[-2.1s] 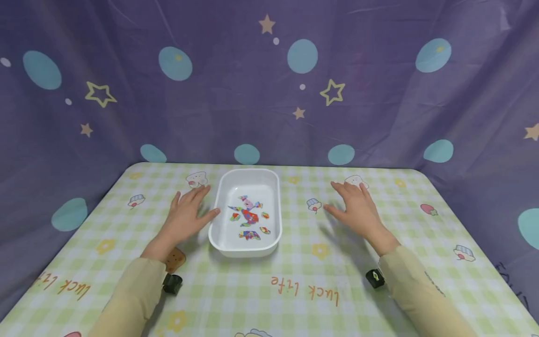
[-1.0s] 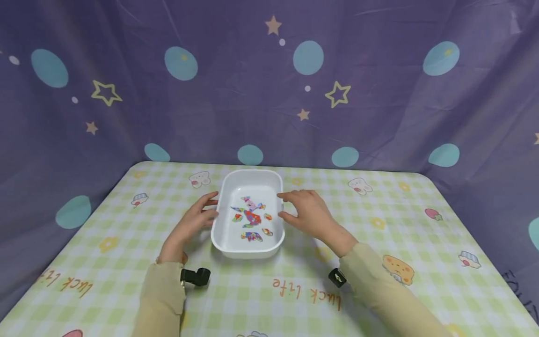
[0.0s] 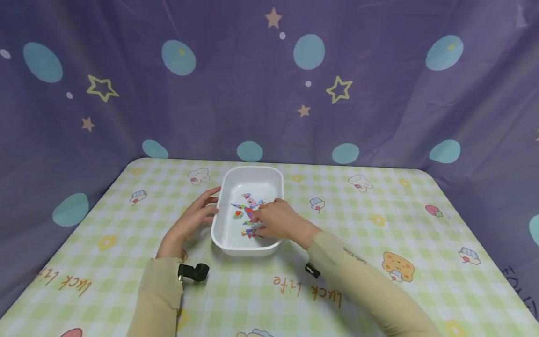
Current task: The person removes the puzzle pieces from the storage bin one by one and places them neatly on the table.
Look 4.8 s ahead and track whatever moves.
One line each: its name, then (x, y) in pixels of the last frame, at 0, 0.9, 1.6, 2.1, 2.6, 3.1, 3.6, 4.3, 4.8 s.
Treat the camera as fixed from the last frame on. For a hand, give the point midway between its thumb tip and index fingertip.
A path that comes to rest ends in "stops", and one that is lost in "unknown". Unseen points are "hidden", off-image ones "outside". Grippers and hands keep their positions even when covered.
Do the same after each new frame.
purple puzzle piece: (250, 233) (249, 236) (247, 230) (262, 214) (274, 196) (292, 187) (297, 192) (300, 197) (301, 198)
right hand: (250, 229) (250, 238) (246, 229) (256, 213) (269, 197) (286, 189) (292, 193) (296, 198) (296, 199)

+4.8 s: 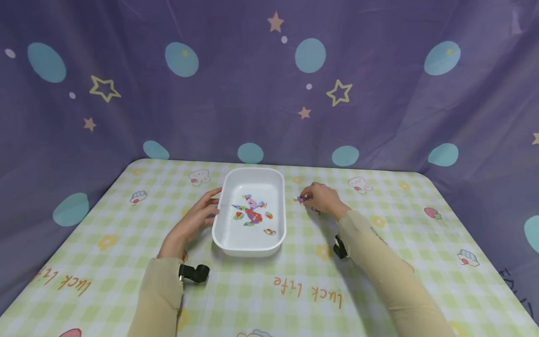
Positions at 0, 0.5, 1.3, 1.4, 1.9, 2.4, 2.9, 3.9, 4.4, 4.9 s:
large red puzzle piece: (253, 216) (253, 216) (253, 216) (253, 216) (253, 216) (252, 213) (253, 214) (252, 213) (257, 204) (272, 191)
right hand: (296, 200) (295, 194) (264, 195) (261, 196) (248, 210) (247, 218) (250, 221) (249, 217) (254, 208) (268, 193)

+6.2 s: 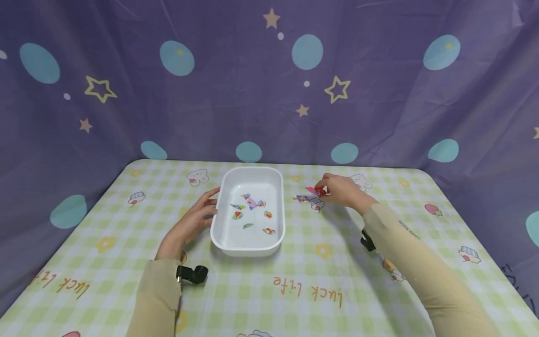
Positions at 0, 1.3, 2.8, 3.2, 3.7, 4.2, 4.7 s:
right hand: (311, 195) (318, 201) (262, 208) (258, 223) (262, 231) (264, 232) (259, 227)

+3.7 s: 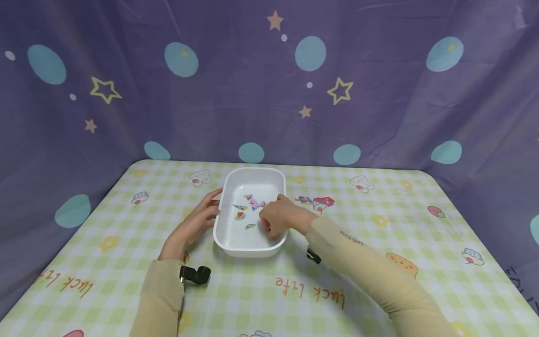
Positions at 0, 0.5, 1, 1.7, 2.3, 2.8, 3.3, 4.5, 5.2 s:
small red and yellow puzzle piece: (269, 229) (267, 226) (265, 223) (282, 202) (306, 195) (328, 197) (340, 199) hidden hidden
right hand: (265, 232) (266, 232) (262, 227) (275, 204) (300, 195) (322, 198) (332, 199) (327, 193) (278, 192)

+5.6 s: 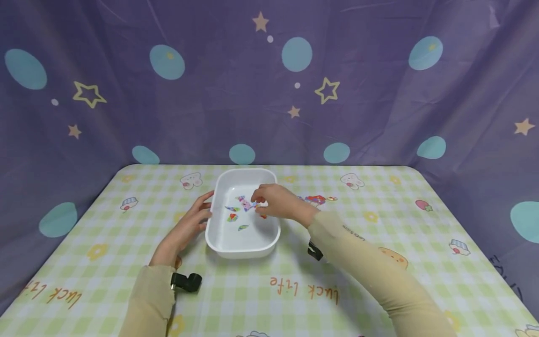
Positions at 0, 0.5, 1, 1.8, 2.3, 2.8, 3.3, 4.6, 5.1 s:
small green puzzle piece: (243, 227) (243, 227) (241, 227) (242, 230) (237, 228) (249, 215) (277, 196) (335, 196) (344, 198)
right hand: (248, 206) (236, 223) (236, 229) (238, 230) (232, 229) (243, 216) (270, 197) (327, 196) (336, 198)

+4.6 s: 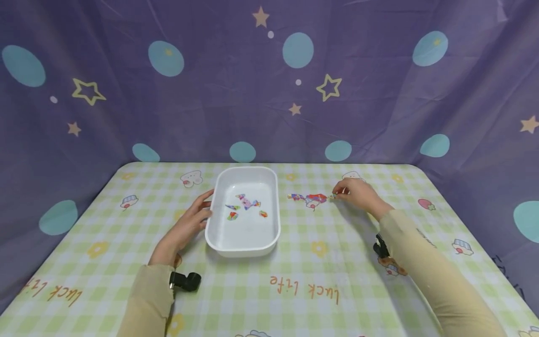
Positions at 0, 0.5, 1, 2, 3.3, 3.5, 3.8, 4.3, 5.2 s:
right hand: (328, 195) (338, 197) (338, 197) (297, 186) (254, 210) (254, 213) (254, 214) (257, 216) (254, 219)

